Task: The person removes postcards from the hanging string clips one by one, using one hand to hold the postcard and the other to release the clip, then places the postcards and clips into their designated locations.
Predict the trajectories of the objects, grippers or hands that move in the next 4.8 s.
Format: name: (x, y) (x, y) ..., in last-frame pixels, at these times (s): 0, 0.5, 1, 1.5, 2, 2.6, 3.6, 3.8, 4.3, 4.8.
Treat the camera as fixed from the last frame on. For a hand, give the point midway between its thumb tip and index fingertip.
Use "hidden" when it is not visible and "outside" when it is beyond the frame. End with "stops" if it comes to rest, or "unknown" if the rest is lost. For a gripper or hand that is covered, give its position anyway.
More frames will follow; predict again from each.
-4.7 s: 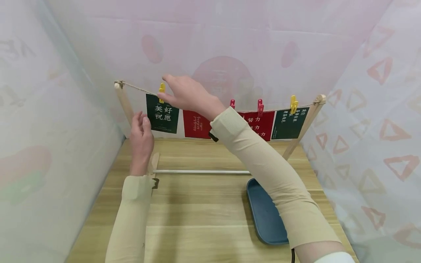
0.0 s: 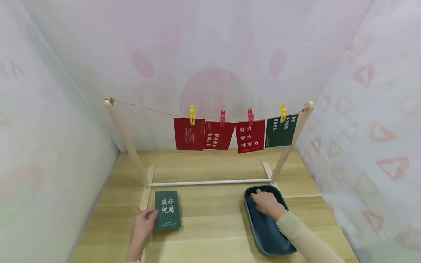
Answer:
left hand: (152, 209) (152, 216) (152, 220) (148, 220) (149, 201) (153, 166) (170, 138) (169, 135) (170, 131) (172, 136)
right hand: (248, 199) (249, 200) (250, 201) (251, 199) (248, 181) (234, 152) (197, 119) (194, 114) (183, 110) (181, 116)

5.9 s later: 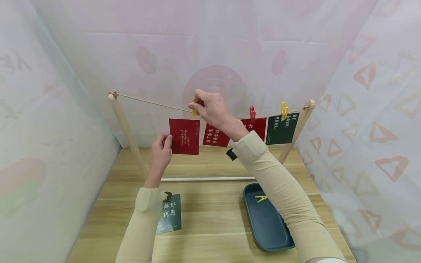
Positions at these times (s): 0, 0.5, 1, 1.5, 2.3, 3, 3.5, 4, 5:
red postcard with cursive script: (184, 137) (182, 141) (179, 147) (172, 163) (170, 185) (168, 200) (167, 206) (168, 211) (173, 211)
yellow clothespin: (195, 109) (196, 106) (200, 119) (214, 147) (245, 175) (252, 189) (258, 202) (258, 203) (262, 209)
left hand: (167, 137) (165, 140) (162, 146) (157, 162) (155, 182) (153, 197) (153, 203) (153, 208) (151, 204)
right hand: (187, 107) (187, 105) (191, 123) (205, 148) (234, 175) (243, 190) (252, 205) (253, 206) (255, 200)

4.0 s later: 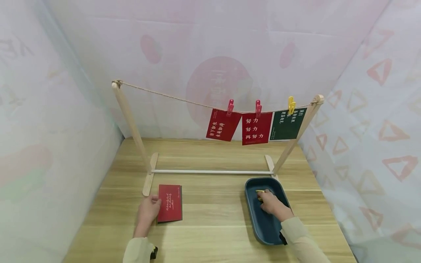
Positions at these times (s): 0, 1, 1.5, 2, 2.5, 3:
left hand: (154, 199) (153, 196) (153, 183) (155, 163) (170, 148) (190, 125)
right hand: (254, 202) (256, 195) (258, 171) (256, 145) (243, 121) (230, 104)

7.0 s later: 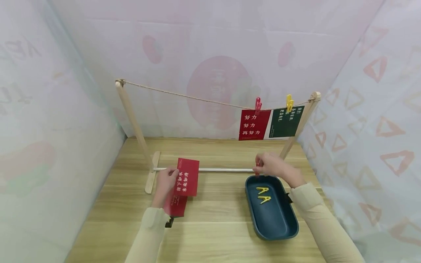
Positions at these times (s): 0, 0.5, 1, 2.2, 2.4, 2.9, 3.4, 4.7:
red postcard with two lines of characters: (186, 177) (181, 189) (176, 196) (180, 198) (181, 198) (177, 198) (172, 197) (172, 197)
red clothespin: (258, 167) (259, 194) hidden hidden hidden hidden (265, 205) (265, 205)
left hand: (172, 169) (168, 180) (163, 189) (181, 182) (179, 185) (176, 182) (181, 162) (222, 125)
right hand: (249, 168) (252, 197) (252, 206) (253, 203) (253, 203) (254, 200) (264, 166) (255, 99)

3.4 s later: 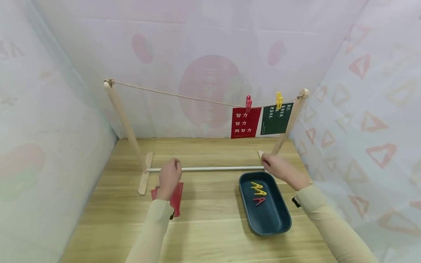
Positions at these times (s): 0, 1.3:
left hand: (174, 162) (214, 124)
right hand: (257, 163) (245, 98)

